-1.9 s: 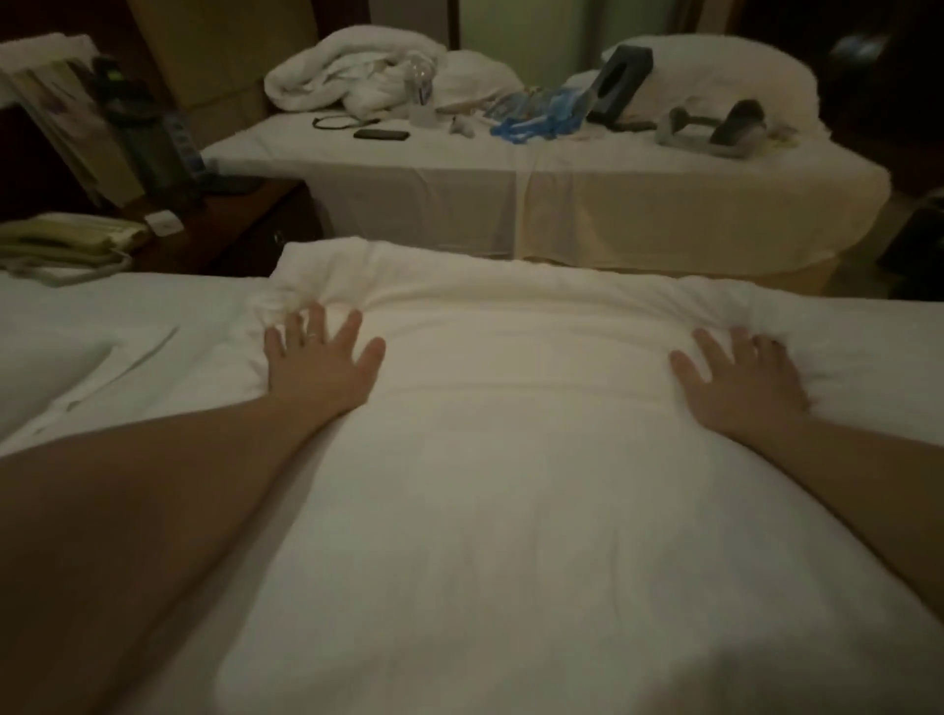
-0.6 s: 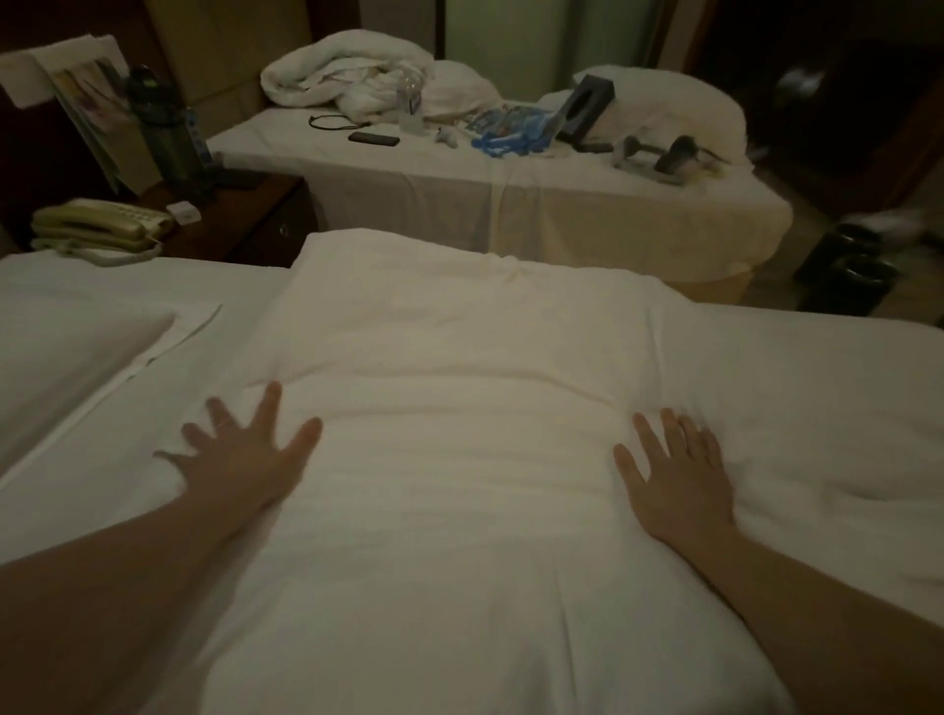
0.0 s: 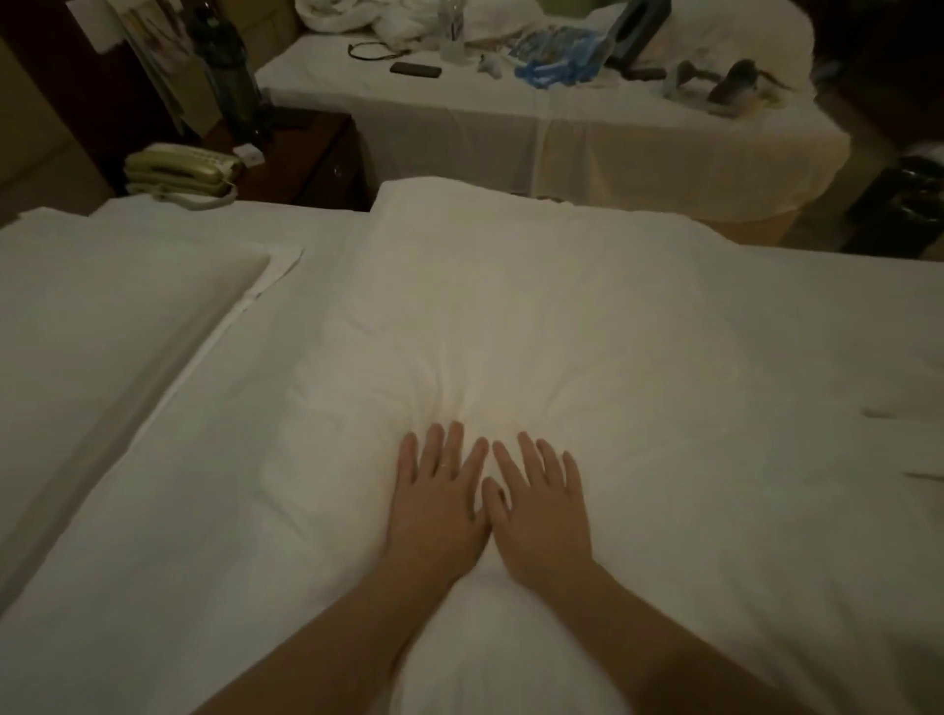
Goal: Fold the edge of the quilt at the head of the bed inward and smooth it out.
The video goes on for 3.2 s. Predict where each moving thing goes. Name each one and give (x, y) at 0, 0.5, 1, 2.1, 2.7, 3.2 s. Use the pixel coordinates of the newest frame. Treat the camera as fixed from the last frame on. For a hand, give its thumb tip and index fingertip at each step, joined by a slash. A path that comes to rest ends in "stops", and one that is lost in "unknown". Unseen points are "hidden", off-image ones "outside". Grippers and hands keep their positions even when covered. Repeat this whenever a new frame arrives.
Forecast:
white quilt: (649, 427) (688, 475) (728, 539) (768, 581) (624, 538) (543, 521)
left hand: (489, 494)/(477, 449) (424, 537)/(402, 486) (420, 576)/(386, 522) outside outside/(206, 714) outside
right hand: (490, 484)/(497, 456) (676, 544)/(684, 514) (693, 617)/(712, 574) outside outside outside

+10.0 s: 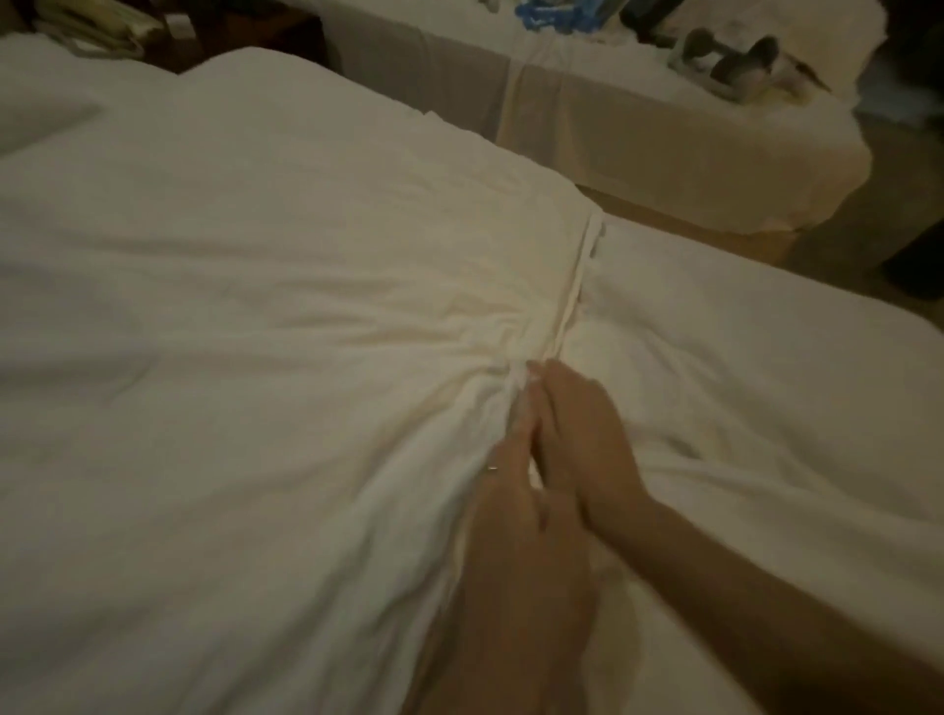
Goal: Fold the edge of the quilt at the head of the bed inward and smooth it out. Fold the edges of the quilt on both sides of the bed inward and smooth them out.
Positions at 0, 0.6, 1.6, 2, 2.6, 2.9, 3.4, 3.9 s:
white quilt: (428, 383) (441, 421) (441, 421) (441, 421) (441, 421) (441, 421) (441, 421) outside
left hand: (553, 442)/(549, 398) outside/(694, 653) unknown

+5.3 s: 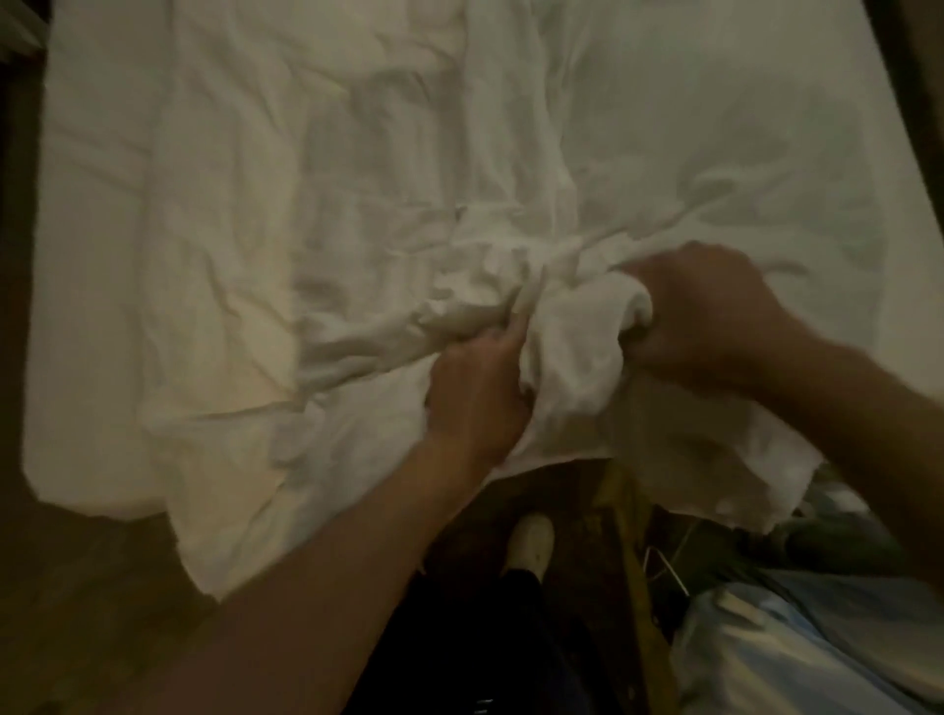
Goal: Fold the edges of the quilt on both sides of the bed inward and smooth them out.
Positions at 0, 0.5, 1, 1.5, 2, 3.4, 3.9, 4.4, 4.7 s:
white quilt: (501, 177) outside (463, 21) outside outside outside outside outside outside
left hand: (523, 360)/(519, 329) (491, 193)/(477, 218) (451, 334)/(396, 250) (398, 52)/(396, 44) outside outside outside outside outside
right hand: (608, 338)/(616, 315) (522, 269)/(555, 129) (480, 197)/(489, 181) (521, 17)/(521, 12) outside outside outside outside outside

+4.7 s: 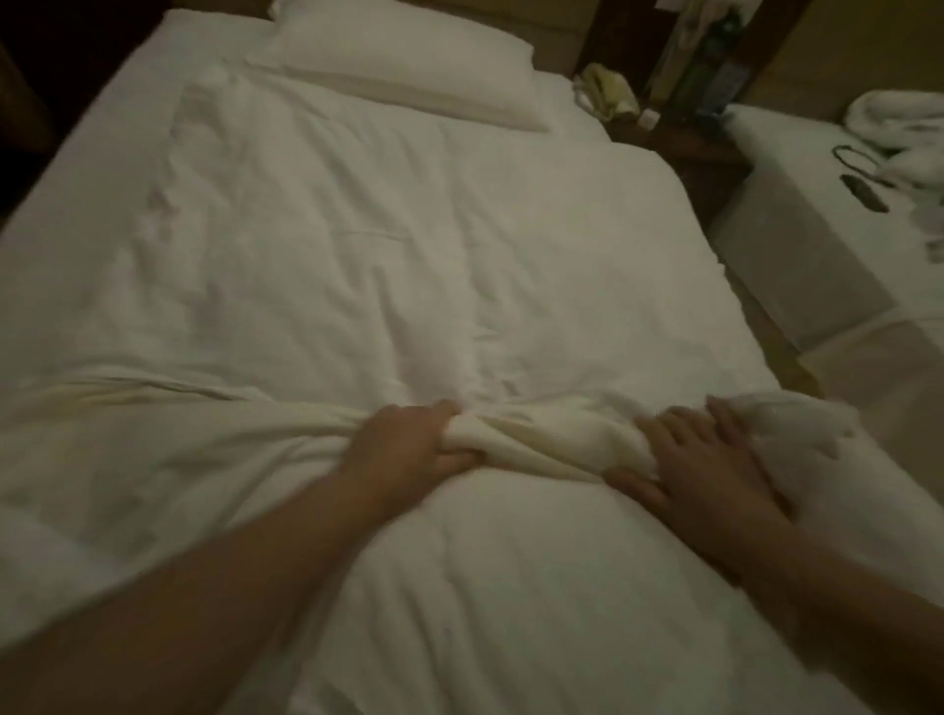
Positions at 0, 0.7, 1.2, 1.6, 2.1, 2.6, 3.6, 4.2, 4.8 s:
white quilt: (443, 369) (530, 345) (532, 368) (588, 376) (566, 359) (506, 347) (447, 354) (387, 349) (360, 355)
left hand: (487, 455)/(459, 417) (702, 442)/(654, 391) (709, 418)/(673, 411) (710, 532)/(654, 495) (723, 411)/(690, 416) (600, 380)/(559, 392) (396, 389)/(346, 380) (83, 331)/(88, 343) (179, 341)/(165, 326)
right hand: (610, 471)/(641, 448) (727, 429)/(722, 367) (742, 414)/(745, 425) (772, 446)/(751, 445) (761, 357)/(749, 396) (684, 370)/(683, 383) (441, 387)/(483, 403) (290, 368)/(353, 384) (202, 339)/(232, 369)

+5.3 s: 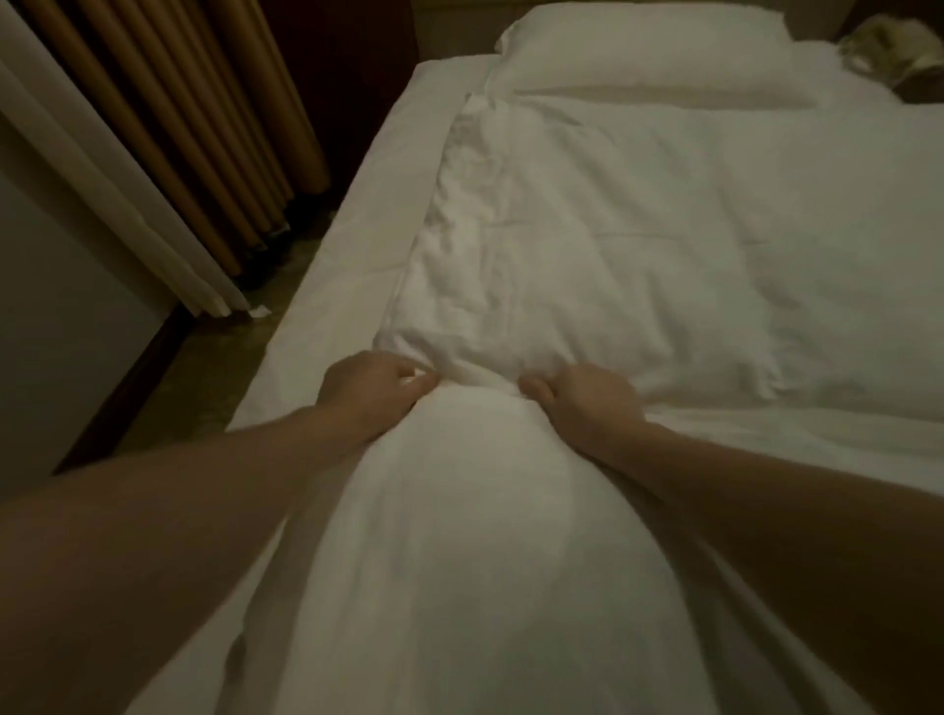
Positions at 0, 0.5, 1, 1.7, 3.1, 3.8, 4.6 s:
white quilt: (723, 383) (753, 395) (787, 406) (919, 420) (803, 453) (596, 435) (835, 454)
left hand: (432, 371)/(412, 395) (515, 412)/(509, 378) (722, 484)/(683, 434) outside (415, 661)/(390, 582) (436, 639)/(404, 583) outside/(921, 588)
right hand: (530, 374)/(550, 397) (762, 416)/(756, 383) outside outside outside (390, 456)/(394, 408) outside

